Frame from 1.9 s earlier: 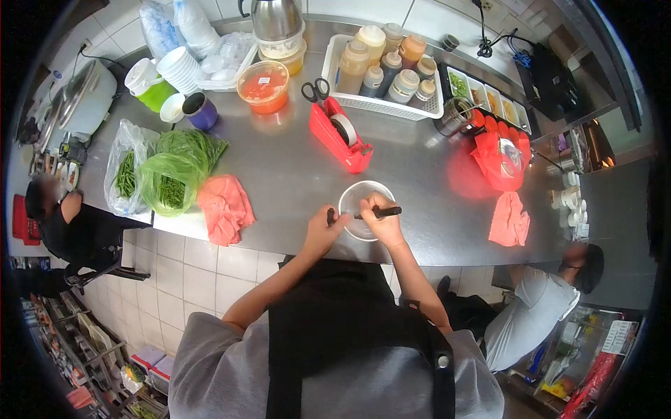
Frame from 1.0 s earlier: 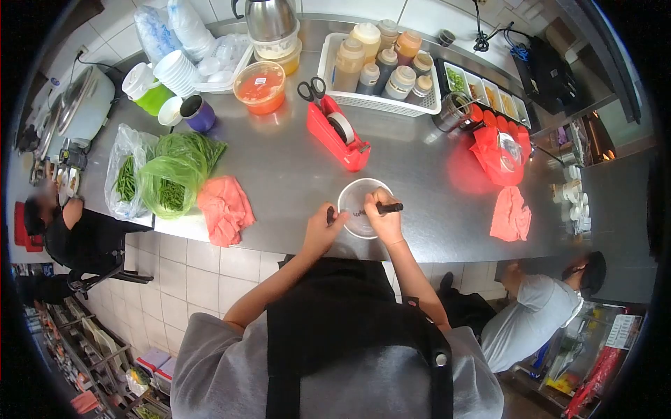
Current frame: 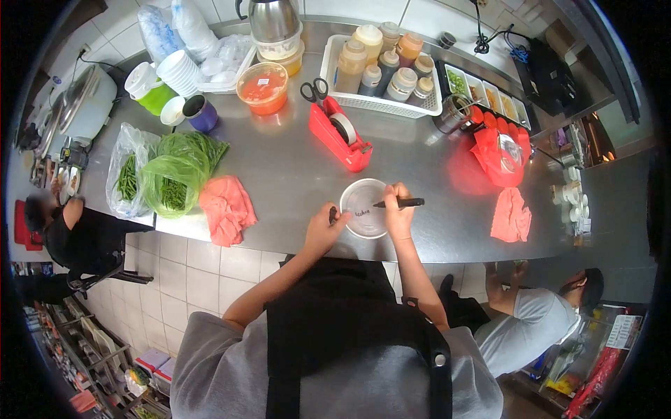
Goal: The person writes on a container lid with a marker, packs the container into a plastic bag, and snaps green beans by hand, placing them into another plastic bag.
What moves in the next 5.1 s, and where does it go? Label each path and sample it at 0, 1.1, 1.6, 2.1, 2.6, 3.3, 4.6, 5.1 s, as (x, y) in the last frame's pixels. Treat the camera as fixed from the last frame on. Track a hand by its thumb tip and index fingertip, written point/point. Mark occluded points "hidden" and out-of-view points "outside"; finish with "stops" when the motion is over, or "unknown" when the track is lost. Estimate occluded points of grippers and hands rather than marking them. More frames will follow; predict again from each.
black marker: (402, 203) (398, 203) (405, 204) (404, 202) (389, 204) (389, 214) (335, 209) (335, 209)
black marker cap: (332, 216) (332, 216) (332, 216) (333, 214) (351, 217) hidden hidden hidden
white round container with lid: (367, 207) (367, 207) (367, 207) (367, 207) (367, 207) (367, 207) (405, 218) (531, 156)
left hand: (348, 215)/(335, 217) (348, 215)/(336, 218) (348, 215)/(335, 217) (348, 216)/(336, 217) (362, 224)/(351, 215) (381, 250)/(378, 239) (371, 224)/(366, 233) (507, 146)/(500, 150)
right hand: (386, 188)/(391, 201) (386, 187)/(393, 199) (394, 187)/(398, 200) (396, 188)/(399, 198) (377, 189)/(380, 206) (388, 203)/(377, 211) (508, 148)/(510, 147) (506, 157)/(508, 146)

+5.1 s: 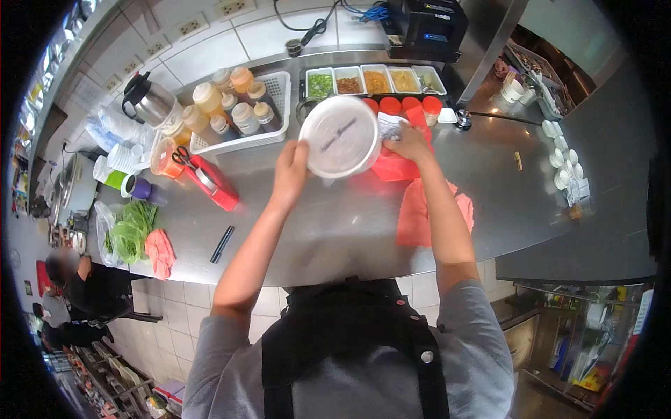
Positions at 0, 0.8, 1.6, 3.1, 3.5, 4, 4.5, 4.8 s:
white round container with lid: (340, 137) (396, 124) (378, 140) (371, 141) (371, 141) (279, 190) (251, 231) (247, 232)
small clear sauce packet: (392, 127) (403, 112) (386, 130) (386, 130) (386, 130) (386, 130) (251, 224) (241, 225)
white paper receipt: (385, 126) (393, 115) (372, 134) (338, 186) (357, 197) (351, 194) (343, 191) (343, 191)
left hand: (303, 142)/(311, 148) (370, 140)/(362, 141) (352, 157)/(345, 150) (325, 188)/(323, 180) (350, 193)/(352, 188) (245, 221)/(239, 208) (246, 235)/(236, 212) (236, 238)/(223, 213)
right hand: (389, 143)/(396, 128) (399, 125)/(411, 108) (404, 135)/(404, 131) (393, 146)/(395, 119) (403, 136)/(405, 136) (307, 177)/(308, 169) (273, 220)/(274, 212) (251, 204)/(256, 189)

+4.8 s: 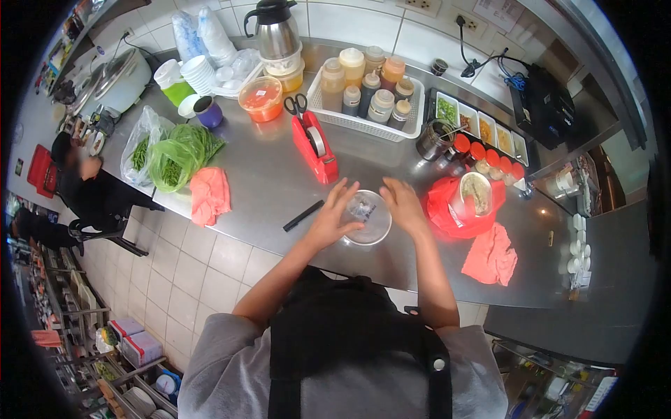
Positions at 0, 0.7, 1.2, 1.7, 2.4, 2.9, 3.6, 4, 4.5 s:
white round container with lid: (366, 218) (366, 218) (366, 218) (366, 218) (366, 218) (387, 229) (393, 233) (401, 237) (392, 226)
strip of clear tape: hidden hidden hidden (311, 169) (334, 199) hidden hidden hidden hidden
left hand: (363, 220)/(358, 190) (316, 158)/(335, 166) (330, 171)/(322, 181) (302, 161)/(273, 143) (331, 198)/(311, 178) (349, 208)/(349, 179) (376, 213)/(374, 217) (392, 219)/(386, 212) (373, 207)/(385, 205)
right hand: (383, 193)/(388, 180) (407, 281)/(411, 275) (431, 320)/(433, 318) (430, 245)/(443, 257) (401, 236)/(417, 249) (405, 246)/(409, 254) (406, 246)/(409, 253) (410, 247)/(410, 249) (411, 242)/(414, 254)

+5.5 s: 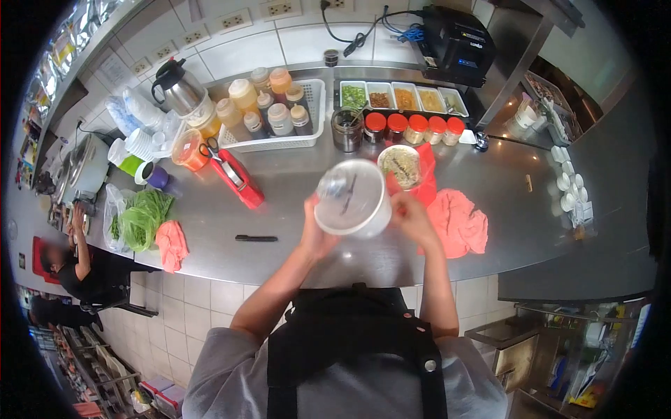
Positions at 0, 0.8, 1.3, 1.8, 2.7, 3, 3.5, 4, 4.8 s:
white round container with lid: (351, 198) (412, 156) hidden hidden hidden hidden hidden hidden hidden
red plastic bag: (417, 183) (393, 185) (413, 179) (433, 208) (527, 198) (548, 171) (510, 96) stops
pink cloth: (458, 223) (458, 223) (458, 223) (458, 223) (458, 223) (458, 223) (458, 223) (458, 223) (414, 250)
left hand: (314, 192)/(346, 186) (352, 177)/(339, 176) (410, 164)/(415, 166) (435, 218)/(426, 197) (522, 207)/(521, 194) (459, 238)/(454, 234) (434, 261)/(432, 262) (435, 258)/(438, 252) (274, 344)/(276, 340)
right hand: (387, 219)/(387, 202) (445, 134)/(445, 131) (415, 167)/(430, 149) (468, 204)/(455, 190) (564, 181)/(557, 164) (571, 117)/(565, 107) (521, 68)/(521, 64) (502, 162)/(501, 150) (400, 225)/(401, 204)

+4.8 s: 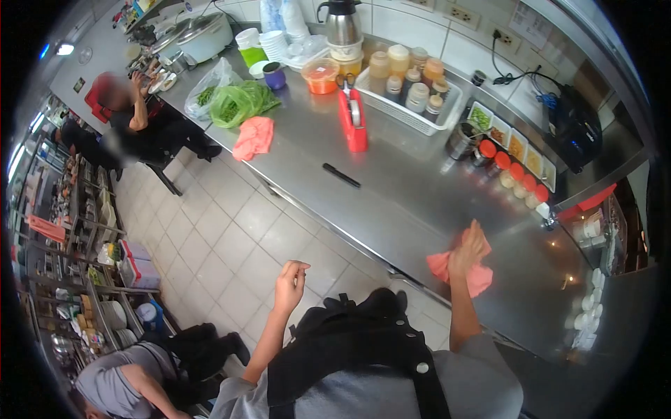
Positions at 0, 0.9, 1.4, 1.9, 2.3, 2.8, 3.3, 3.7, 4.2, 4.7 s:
pink cloth: (461, 267) (395, 183) (362, 157) stops
green plastic bag of beans: (240, 103) (240, 103) (240, 101) (243, 100) (229, 88) stops
left hand: (301, 270)/(307, 268) (212, 138)/(215, 137) (236, 87)/(237, 87) (241, 99)/(248, 94) (226, 84)/(228, 84) (229, 90)/(236, 90) (222, 95)/(227, 97) stops
right hand: (465, 239)/(476, 222) (382, 153)/(399, 139) (235, 95)/(239, 89) (247, 96)/(250, 97) (231, 88)/(234, 87) (226, 103)/(228, 104) (226, 92)/(229, 93) (221, 96)/(226, 96) stops

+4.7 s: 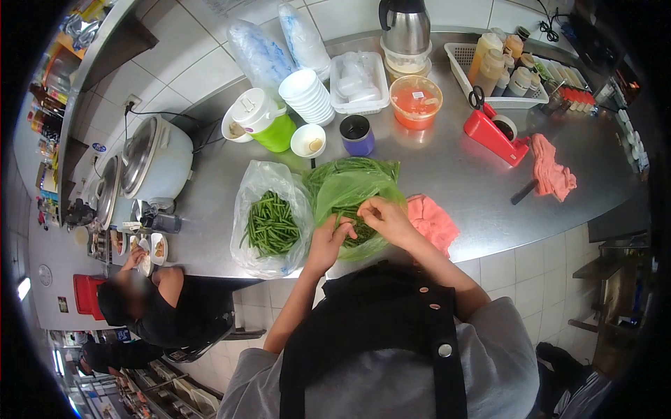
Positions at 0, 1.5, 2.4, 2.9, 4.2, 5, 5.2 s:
handful of green beans: (344, 221) (333, 215) (334, 217) (330, 215) (325, 214) (321, 206) (345, 211)
left hand: (347, 225)/(349, 224) (331, 211)/(337, 213) (328, 208)/(334, 201) (322, 206)/(332, 201) (310, 205)/(320, 199) (323, 205)/(323, 193) (355, 218)/(322, 184)
right hand: (362, 217)/(363, 213) (364, 209)/(363, 207) (360, 220)/(358, 215) (357, 222)/(353, 212) (351, 223)/(346, 208) (361, 205)/(356, 190) (338, 215)/(341, 204)

